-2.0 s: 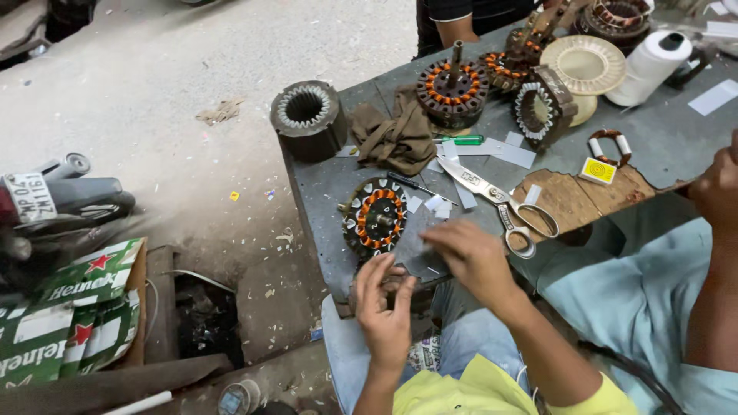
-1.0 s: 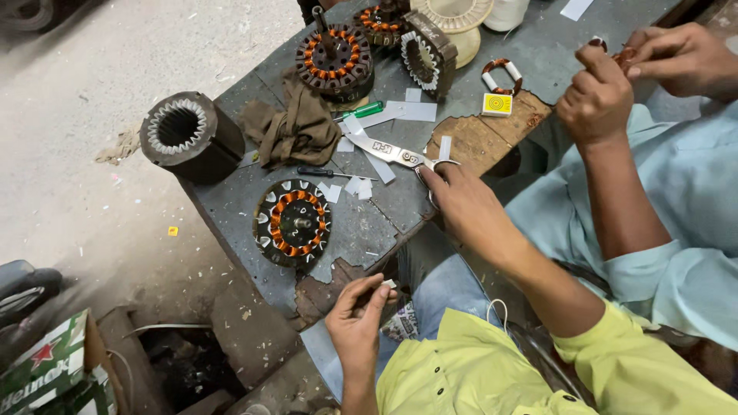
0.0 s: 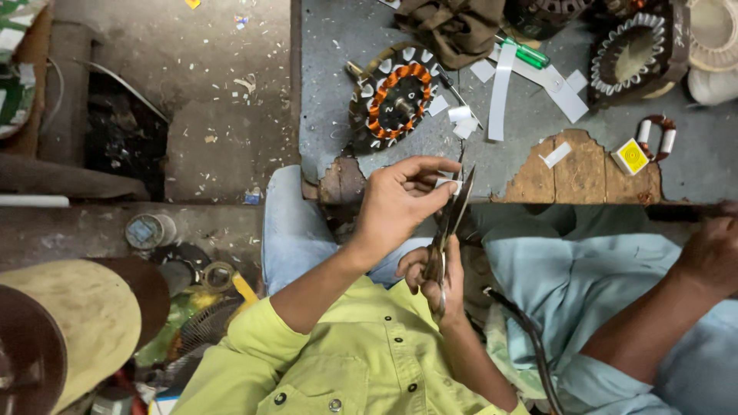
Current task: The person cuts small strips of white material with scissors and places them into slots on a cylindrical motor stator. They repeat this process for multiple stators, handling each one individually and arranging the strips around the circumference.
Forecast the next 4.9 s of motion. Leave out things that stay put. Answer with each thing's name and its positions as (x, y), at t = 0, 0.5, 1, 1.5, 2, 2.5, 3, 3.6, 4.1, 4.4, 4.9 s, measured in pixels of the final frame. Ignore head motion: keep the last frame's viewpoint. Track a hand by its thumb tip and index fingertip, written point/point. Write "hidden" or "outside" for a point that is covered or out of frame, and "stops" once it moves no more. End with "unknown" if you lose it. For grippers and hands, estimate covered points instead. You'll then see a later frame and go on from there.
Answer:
large metal scissors: (443, 236) (448, 234) (530, 167) (529, 130) stops
small white insulation piece: (450, 186) (449, 185) (450, 204) (437, 204) (416, 215) (388, 225) (465, 220) (414, 139) (372, 98) (379, 93) hidden
left hand: (453, 187)/(457, 167) (454, 190)/(458, 165) (443, 207)/(449, 195) (433, 199)/(437, 195) (406, 221)/(409, 208) (377, 226)/(373, 220) (372, 158)/(341, 136) (365, 114)/(374, 94) (366, 118)/(377, 95) (367, 120)/(377, 95) (353, 120)/(362, 95)
right hand: (426, 268)/(433, 225) (413, 268)/(441, 226) (492, 205)/(542, 160) (511, 186)/(521, 165) (427, 236)/(430, 218) (412, 260)/(405, 234) (469, 225)/(482, 215) (417, 148)/(425, 135) (383, 106)/(384, 90) (387, 103)/(391, 88) (479, 117)/(484, 103)

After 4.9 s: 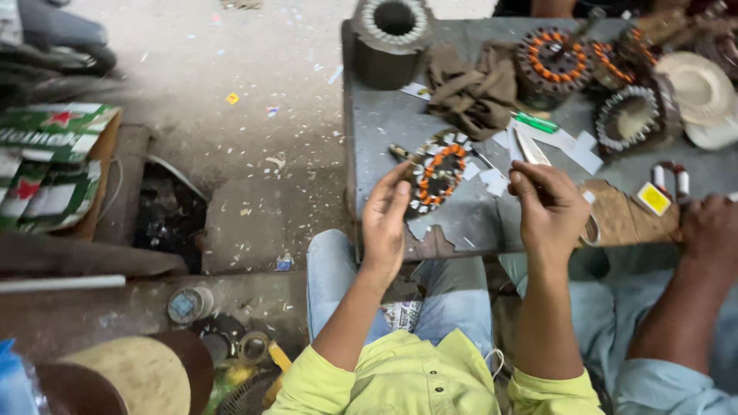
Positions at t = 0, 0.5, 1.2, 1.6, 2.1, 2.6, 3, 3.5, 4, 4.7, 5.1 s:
large metal scissors: (539, 159) (539, 159) (539, 159) (539, 159) (552, 186) (547, 272) (472, 288) (475, 285) (545, 238) (556, 188) (556, 188)
small white insulation piece: hidden hidden hidden (458, 274) (459, 272) (479, 247) (472, 245) (470, 243) (466, 253) (478, 261) (451, 277)
left hand: (404, 186)/(408, 164) (391, 196)/(385, 170) (404, 248)/(406, 235) (439, 272)/(441, 261) (455, 274)/(454, 262) (472, 252)/(473, 238) (474, 247)/(473, 225) (475, 247)/(472, 220) (463, 258)/(466, 244) (468, 260)/(475, 252) (438, 283)/(437, 269)
right hand: (512, 175)/(515, 163) (490, 186)/(490, 166) (473, 215)/(473, 205) (479, 293)/(481, 274) (553, 233)/(586, 190) (515, 295)/(537, 271) (481, 310)/(455, 284) (450, 316)/(463, 296) (514, 274)/(540, 233) (474, 273)/(482, 257) (467, 291)/(467, 274)

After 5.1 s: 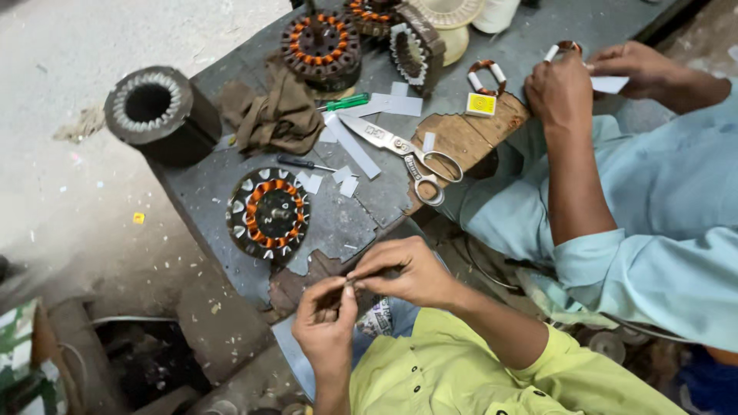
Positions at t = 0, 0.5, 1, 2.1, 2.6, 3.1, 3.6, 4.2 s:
copper-wound stator with white inserts: (269, 213) (269, 213) (269, 213) (261, 210) (267, 208) (269, 204) (268, 206) (286, 232)
small white insulation piece: (349, 281) (349, 293) (353, 268) (236, 234) (234, 232) (232, 238) hidden hidden
left hand: (348, 290)/(338, 280) (352, 297)/(344, 295) (306, 268)/(301, 260) (245, 240)/(247, 224) (248, 244)/(248, 229) (246, 241)/(246, 225) (242, 242)/(242, 224) (227, 248)/(232, 235)
right hand: (364, 287)/(354, 274) (372, 297)/(357, 285) (364, 269)/(357, 255) (251, 238)/(236, 227) (254, 245)/(235, 225) (246, 236)/(236, 227) (241, 232)/(232, 217) (266, 244)/(256, 216)

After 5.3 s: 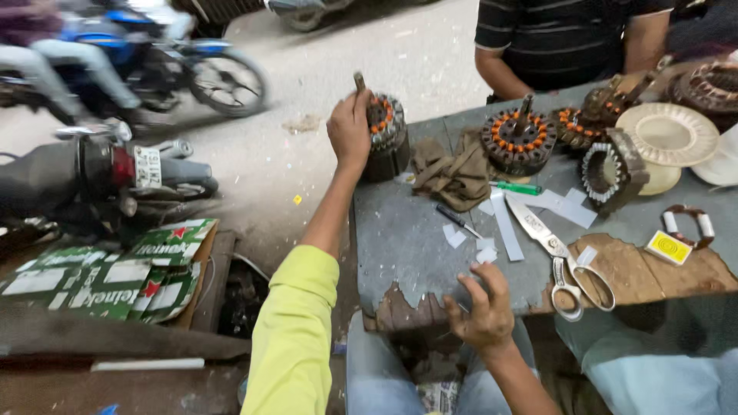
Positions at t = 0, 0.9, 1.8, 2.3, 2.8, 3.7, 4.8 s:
copper-wound stator with white inserts: (378, 119) (372, 136) stops
copper-wound stator with numbered rim: (608, 101) (608, 101) (617, 98) (648, 61) (602, 47) (441, 288) (429, 298)
left hand: (369, 76)/(373, 85) (415, 223)/(407, 204) (459, 283)/(440, 256) (461, 282)/(442, 258) (446, 275)/(433, 249) (452, 328)/(406, 283) (427, 310)/(415, 273)
right hand: (445, 291)/(463, 275) (445, 301)/(456, 287) (607, 48)/(631, 47) outside (644, 7)/outside (440, 322)/(441, 287) (444, 292)/(452, 287)

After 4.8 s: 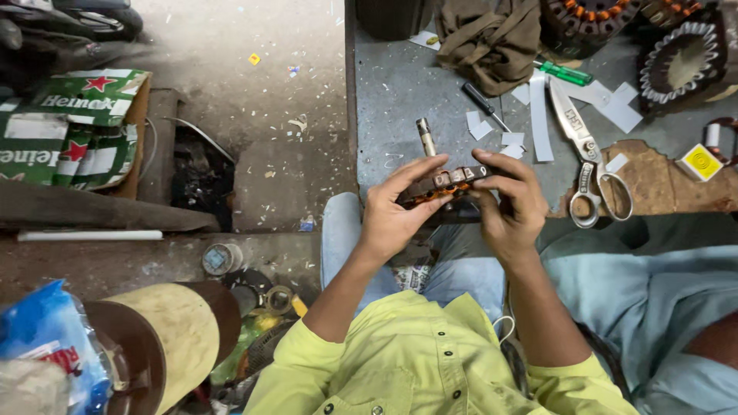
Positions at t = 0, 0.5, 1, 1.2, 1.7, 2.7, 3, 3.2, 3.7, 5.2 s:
large metal scissors: (588, 149) (588, 149) (588, 149) (588, 149) (588, 149) (609, 166) (577, 271) (514, 273) (509, 271) (567, 139)
copper-wound stator with numbered rim: (444, 187) (448, 184) (430, 160) (431, 158) (455, 154) (455, 154) (455, 154) (455, 154) (455, 154) (449, 151)
long white insulation strip: (539, 119) (539, 119) (539, 119) (539, 119) (547, 136) (518, 198) (543, 187) (542, 190) (550, 191) (535, 173)
left hand: (444, 201)/(438, 157) (453, 196)/(446, 169) (428, 150)/(425, 132) (429, 146)/(422, 127) (462, 175)/(456, 151) (489, 202)/(492, 189) (504, 201)/(506, 185) (506, 202)/(504, 185) (509, 200)/(505, 178) (453, 147)/(442, 121)
right hand: (468, 183)/(482, 179) (473, 186)/(472, 185) (555, 148)/(553, 129) (577, 176)/(580, 153) (555, 181)/(562, 167) (613, 212)/(639, 176) (536, 299)/(572, 261) (498, 330)/(512, 274) (491, 306)/(506, 258) (526, 205)/(539, 183)

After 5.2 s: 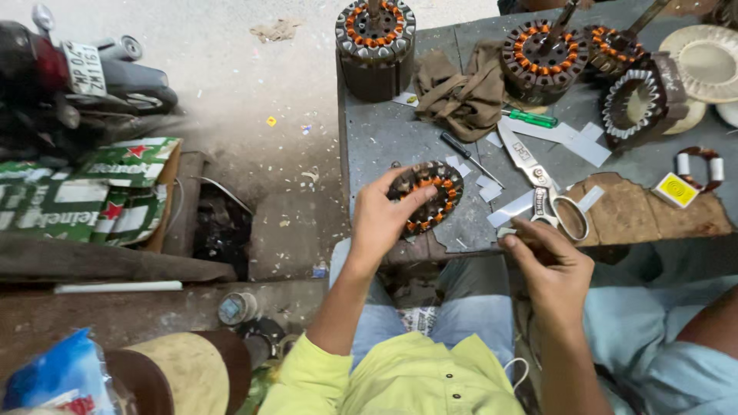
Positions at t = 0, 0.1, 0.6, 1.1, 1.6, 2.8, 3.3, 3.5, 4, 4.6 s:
copper-wound stator with numbered rim: (426, 196) (425, 207) (429, 235) (434, 236) (437, 235) (438, 237) (434, 263) (434, 266) (432, 263) (435, 208)
small white insulation piece: (505, 234) (495, 236) (449, 244) (452, 244) (452, 242) hidden hidden hidden hidden hidden
left hand: (431, 192)/(421, 170) (430, 213)/(424, 189) (430, 254)/(426, 220) (437, 257)/(432, 221) (440, 253)/(436, 219) (437, 259)/(437, 224) (450, 281)/(428, 243) (450, 285)/(427, 248) (438, 272)/(413, 238) (430, 230)/(420, 194)
right hand: (510, 242)/(519, 221) (500, 242)/(513, 223) (450, 254)/(452, 246) (456, 250)/(456, 242) (455, 251)/(453, 243) (449, 247)/(463, 231) (449, 260)/(460, 246) (446, 264)/(459, 251) (449, 264)/(461, 246) (448, 213)/(452, 212)

